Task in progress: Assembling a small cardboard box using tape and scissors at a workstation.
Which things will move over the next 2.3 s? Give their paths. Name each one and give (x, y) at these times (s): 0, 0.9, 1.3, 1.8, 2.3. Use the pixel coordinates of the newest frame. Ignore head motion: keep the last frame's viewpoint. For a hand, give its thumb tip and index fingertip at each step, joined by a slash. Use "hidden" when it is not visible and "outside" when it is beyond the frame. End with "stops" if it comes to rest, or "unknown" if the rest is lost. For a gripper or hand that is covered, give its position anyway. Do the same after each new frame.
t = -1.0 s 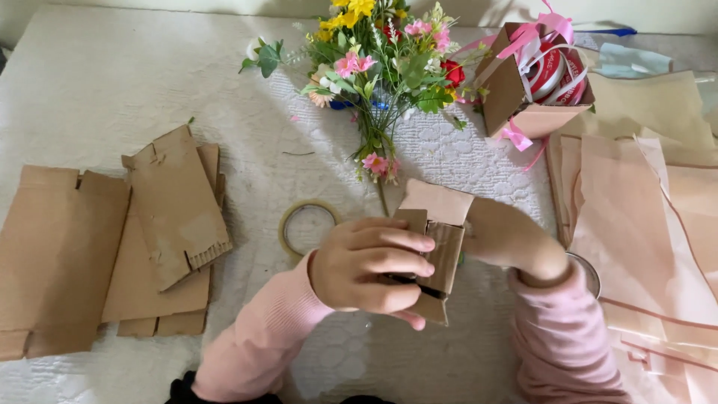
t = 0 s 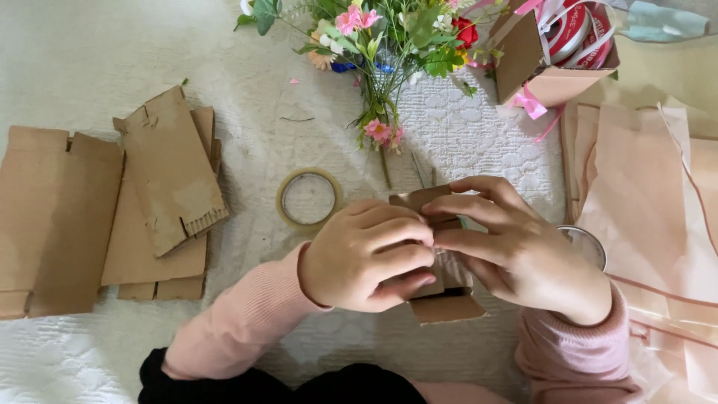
small cardboard box: (440, 256) (444, 269) (448, 274) (422, 251) (420, 258)
left hand: (436, 275)/(425, 264) (427, 296)/(432, 258) (429, 317)/(402, 283) (380, 232)/(377, 219) (382, 231)/(407, 218)
right hand: (451, 253)/(430, 241) (471, 265)/(468, 241) (466, 283)/(441, 211) (457, 257)/(438, 195) (451, 254)/(432, 225)

